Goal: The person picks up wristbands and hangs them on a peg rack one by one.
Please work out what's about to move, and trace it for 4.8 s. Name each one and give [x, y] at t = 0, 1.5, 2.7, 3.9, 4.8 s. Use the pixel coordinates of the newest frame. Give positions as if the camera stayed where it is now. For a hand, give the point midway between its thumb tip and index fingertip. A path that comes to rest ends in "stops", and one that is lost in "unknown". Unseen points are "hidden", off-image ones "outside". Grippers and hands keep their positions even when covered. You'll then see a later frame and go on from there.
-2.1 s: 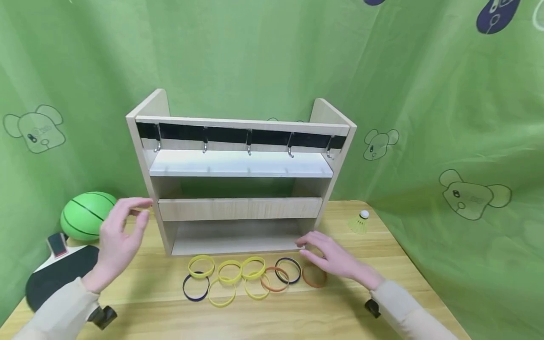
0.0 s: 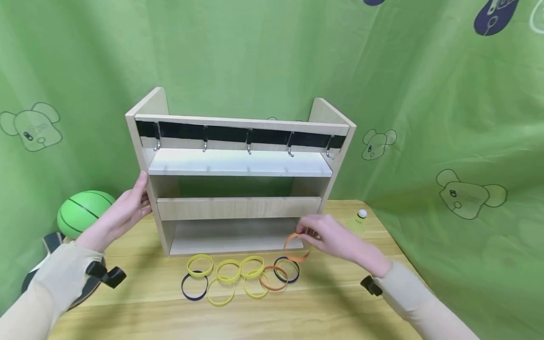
orange wristband: [297, 247] [176, 162] [159, 164] stops
blue wristband: [286, 270] [286, 270] [286, 270] [287, 268] [280, 249]
right hand: [311, 236] [191, 148] [224, 192] [304, 254] [294, 236]

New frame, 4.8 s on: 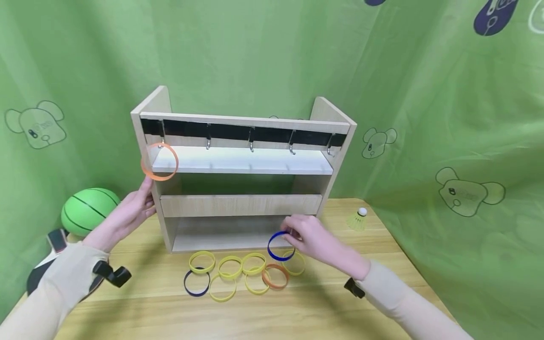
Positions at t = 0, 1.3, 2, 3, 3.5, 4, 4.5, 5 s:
blue wristband: [281, 246] [212, 158] [207, 160] stops
right hand: [295, 233] [229, 143] [236, 149] [311, 249] [314, 256] [315, 254] [314, 250] [304, 241]

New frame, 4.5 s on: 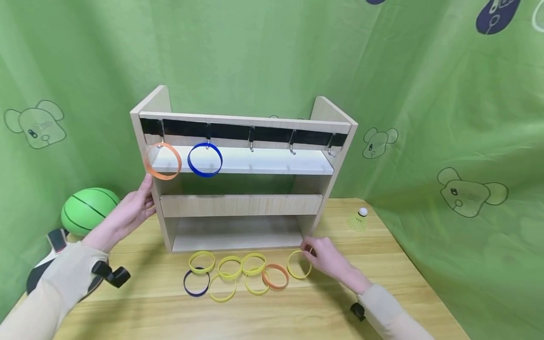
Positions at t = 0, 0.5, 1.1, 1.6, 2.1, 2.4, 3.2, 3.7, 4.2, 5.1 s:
yellow wristband: [299, 264] [290, 257] [280, 213] [267, 175] [254, 162] stops
right hand: [315, 251] [305, 242] [296, 199] [284, 159] [272, 146] [270, 148] [289, 209] [294, 260] [294, 267] [294, 262]

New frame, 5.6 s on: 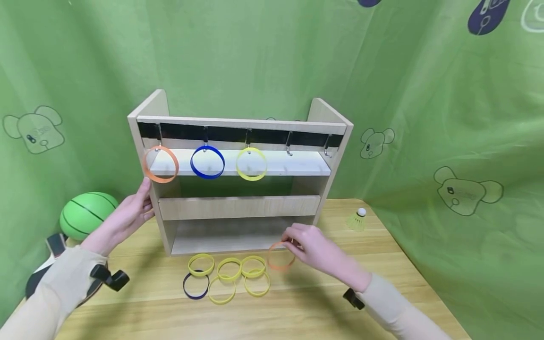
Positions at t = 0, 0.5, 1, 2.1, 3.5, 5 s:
orange wristband: [281, 256] [290, 211] [293, 171] [287, 165] stops
yellow wristband: [253, 267] [253, 267] [253, 267] [253, 267] [253, 267] [283, 260]
right hand: [296, 242] [306, 197] [311, 156] [308, 183] [281, 274] [300, 246]

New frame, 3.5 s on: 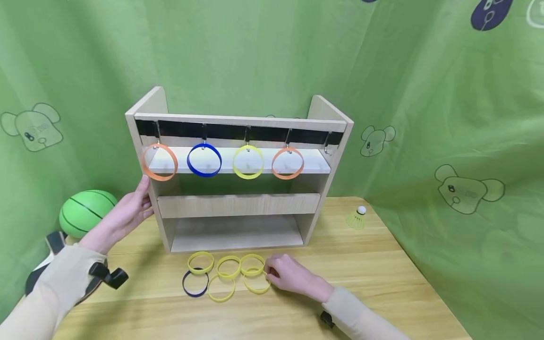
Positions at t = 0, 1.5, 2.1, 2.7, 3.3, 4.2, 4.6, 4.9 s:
yellow wristband: [252, 265] [282, 259] [316, 188] [326, 167] stops
right hand: [280, 273] [299, 244] [338, 176] [349, 153] [356, 162] [283, 260] [279, 264] [279, 264]

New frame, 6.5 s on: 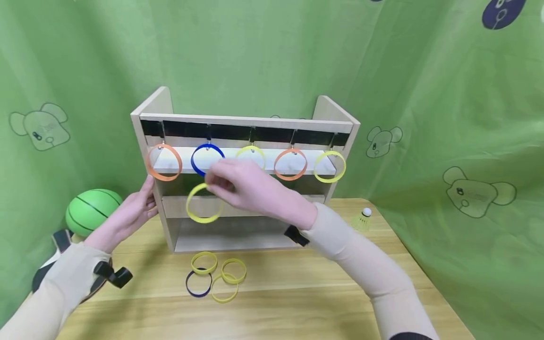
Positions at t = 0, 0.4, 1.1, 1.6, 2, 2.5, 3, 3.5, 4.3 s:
yellow wristband: [204, 203] [163, 165] stops
yellow wristband: [234, 271] [234, 271] [234, 271] [234, 271] [234, 271] [234, 271] [234, 271] [239, 270] [218, 190]
right hand: [225, 188] [185, 147] [183, 144] [210, 169] [248, 237] [257, 259] [256, 259] [256, 251] [237, 174]

